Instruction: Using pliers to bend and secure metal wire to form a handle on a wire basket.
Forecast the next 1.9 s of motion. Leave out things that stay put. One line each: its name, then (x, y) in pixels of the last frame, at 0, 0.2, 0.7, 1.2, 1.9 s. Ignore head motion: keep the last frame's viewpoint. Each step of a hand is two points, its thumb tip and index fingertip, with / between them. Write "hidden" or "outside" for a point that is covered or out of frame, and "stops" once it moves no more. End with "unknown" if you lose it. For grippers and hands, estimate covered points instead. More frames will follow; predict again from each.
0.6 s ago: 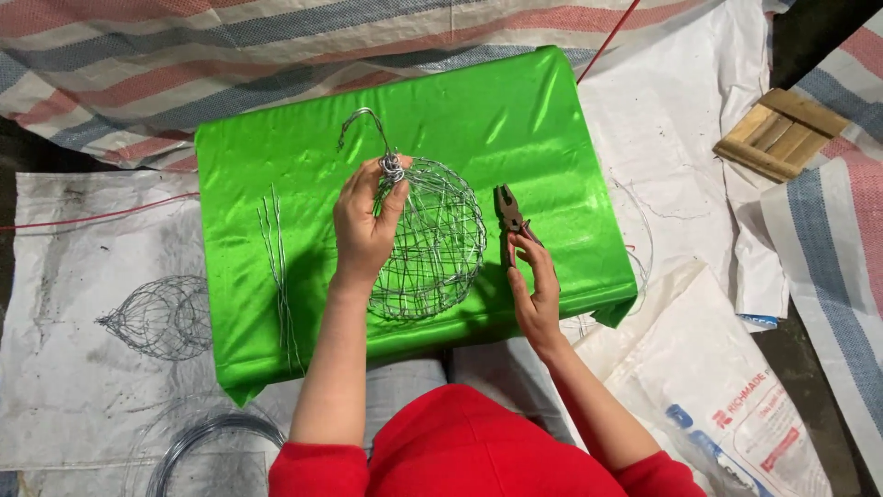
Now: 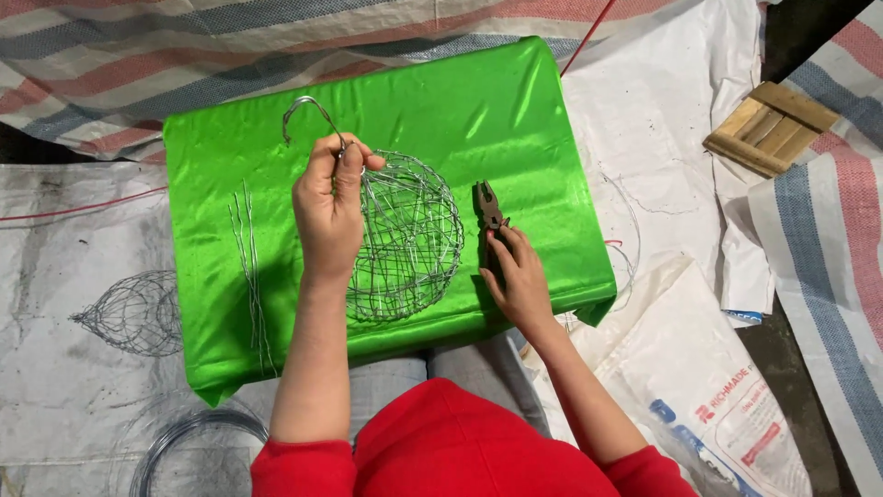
round wire basket with hook: (389, 232) (396, 222) (420, 227) (420, 214) (419, 213)
left hand: (351, 149)/(371, 156) (338, 143)/(364, 148) (370, 146)/(390, 163) (340, 141)/(378, 166) (356, 134)/(387, 156)
right hand: (479, 272)/(486, 237) (476, 277)/(486, 238) (472, 279)/(483, 241) (471, 283)/(480, 244) (500, 270)/(497, 229)

